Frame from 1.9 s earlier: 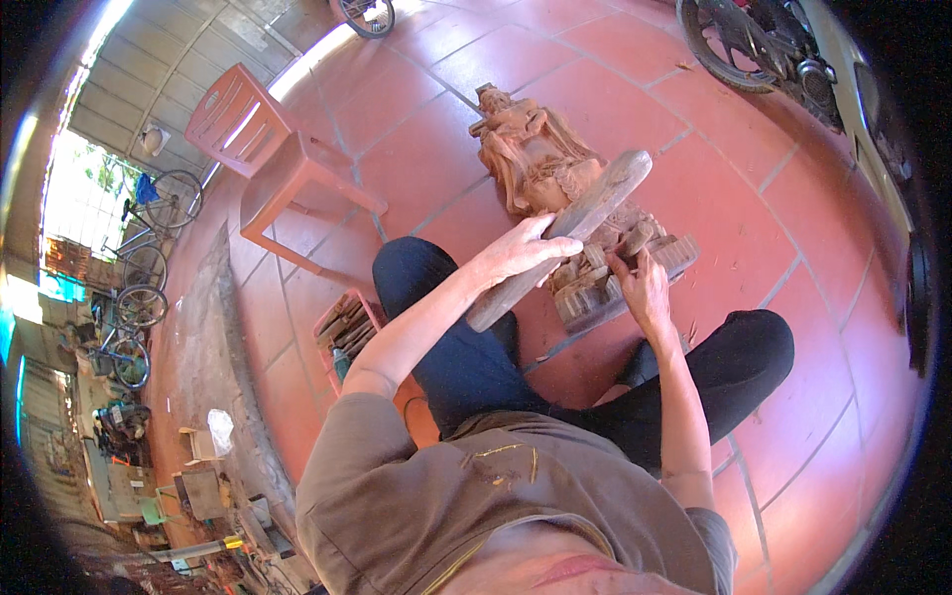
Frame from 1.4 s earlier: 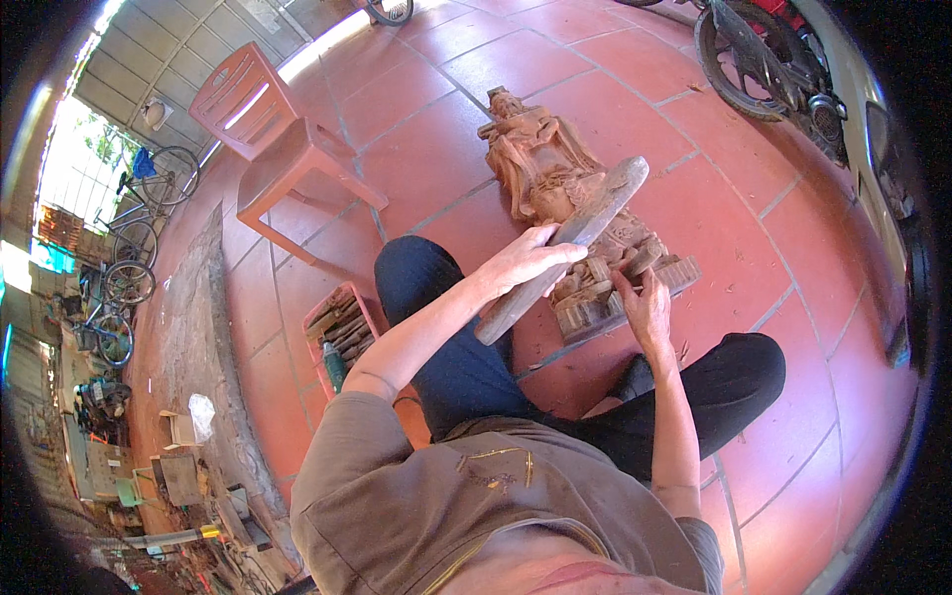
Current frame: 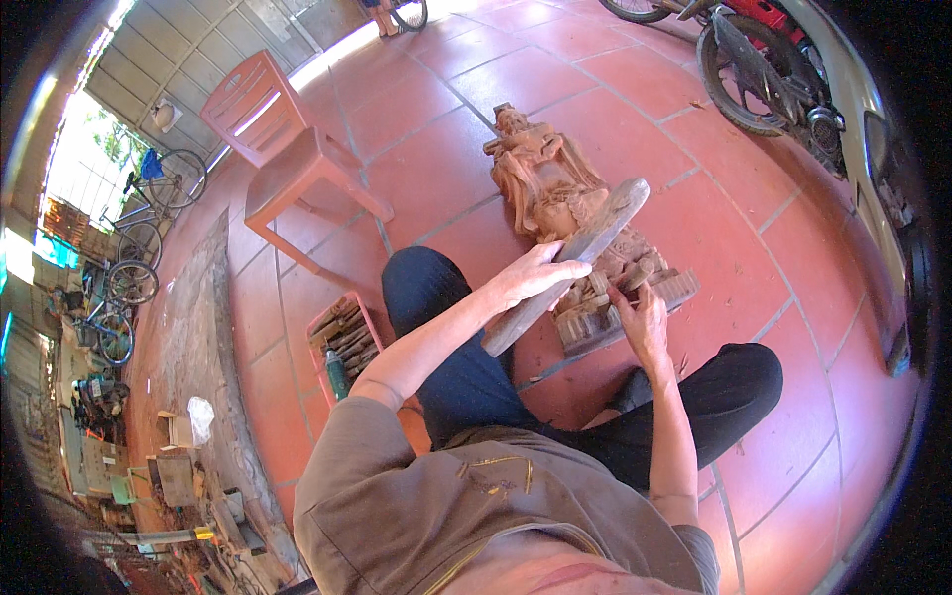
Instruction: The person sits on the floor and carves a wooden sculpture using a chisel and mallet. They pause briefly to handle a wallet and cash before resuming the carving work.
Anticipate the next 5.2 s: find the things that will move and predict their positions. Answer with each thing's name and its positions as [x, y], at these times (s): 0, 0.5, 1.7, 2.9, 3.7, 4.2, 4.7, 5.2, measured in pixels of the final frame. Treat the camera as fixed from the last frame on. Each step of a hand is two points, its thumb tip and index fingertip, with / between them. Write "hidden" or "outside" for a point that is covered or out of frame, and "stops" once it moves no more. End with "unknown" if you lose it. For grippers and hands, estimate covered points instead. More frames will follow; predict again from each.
left hand: [588, 267]/[580, 267] [590, 267]/[582, 267] [591, 267]/[582, 268] [589, 269]/[578, 265] [604, 278]/[589, 236] [585, 287]/[571, 244] [591, 281]/[582, 244] [586, 292]/[569, 251]

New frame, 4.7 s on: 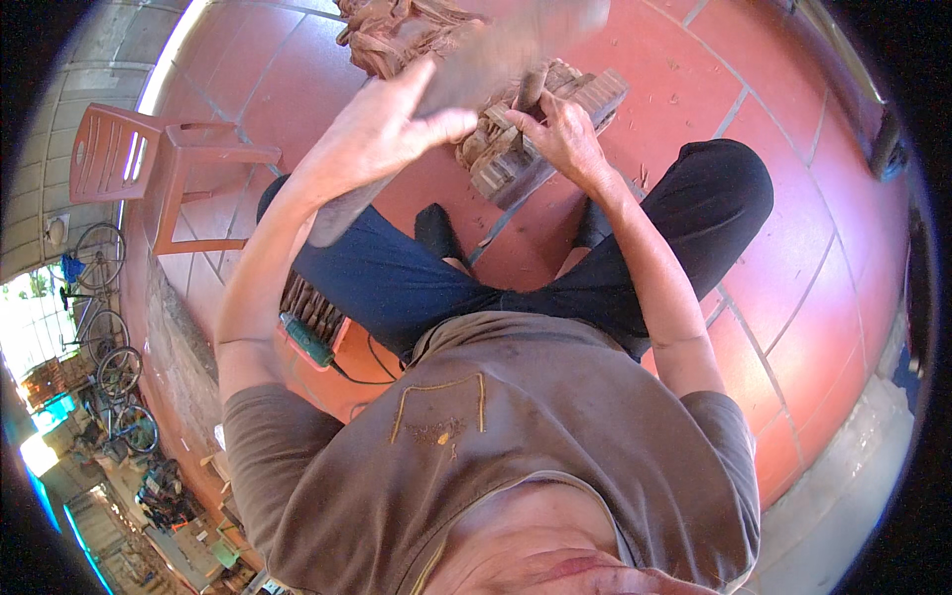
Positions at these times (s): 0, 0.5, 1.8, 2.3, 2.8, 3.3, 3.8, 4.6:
long flat wooden mallet: [446, 101] [450, 106] [438, 116] [437, 114] [432, 111] [421, 113] [425, 120] [435, 64]
wooden-handled chisel: [528, 98] [525, 102] [548, 101] [549, 101] [555, 106] [551, 97] [550, 98] [538, 91]
left hand: [466, 118]/[444, 82] [467, 134]/[434, 97] [460, 113]/[458, 103] [460, 110]/[457, 110] [456, 107]/[451, 111] [438, 114]/[437, 109] [447, 112]/[441, 116] [483, 82]/[458, 27]
right hand: [507, 115]/[531, 106] [505, 118]/[528, 112] [534, 108]/[536, 110] [525, 114]/[535, 113] [529, 113]/[548, 112] [532, 110]/[539, 103] [528, 112]/[539, 104] [517, 109]/[526, 98]

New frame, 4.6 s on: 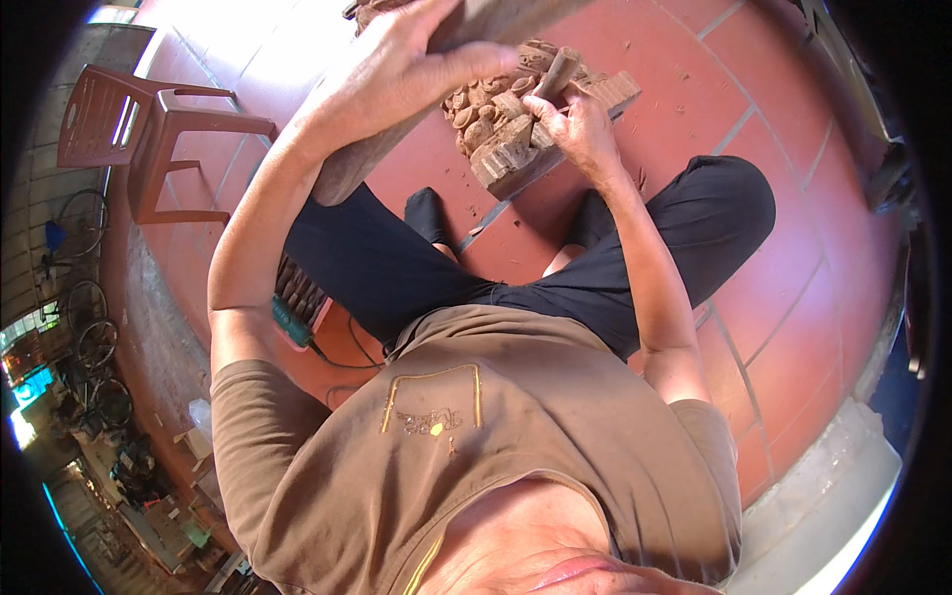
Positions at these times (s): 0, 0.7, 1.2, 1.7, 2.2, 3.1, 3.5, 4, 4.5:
long flat wooden mallet: [454, 45] [475, 81] [415, 119] [415, 169] [417, 166] [416, 155] [399, 174] [384, 245] [382, 242]
wooden-handled chisel: [549, 85] [550, 89] [553, 86] [555, 91] [569, 98] [609, 32] [569, 6] [512, 60] [481, 106]
left hand: [504, 69]/[481, 10] [501, 105]/[470, 53] [442, 112]/[435, 101] [434, 169]/[428, 173] [434, 166]/[427, 172] [415, 131]/[429, 144] [411, 167]/[415, 178] [388, 237]/[397, 243] [404, 243]/[398, 243]
right hand: [526, 100]/[535, 90] [528, 99]/[535, 92] [528, 101]/[538, 91] [535, 104]/[539, 93] [549, 102]/[552, 99] [592, 37]/[592, 33] [547, 15]/[554, 8] [498, 58]/[496, 52] [481, 130]/[479, 104]

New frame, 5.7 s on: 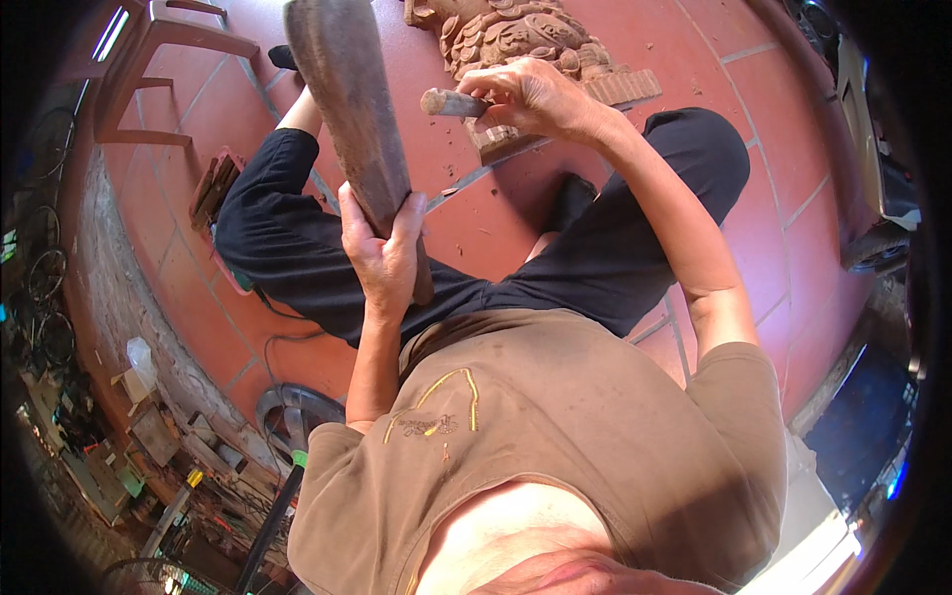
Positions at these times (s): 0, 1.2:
long flat wooden mallet: [376, 161] [364, 179]
left hand: [418, 198]/[391, 181] [402, 215]/[380, 202]

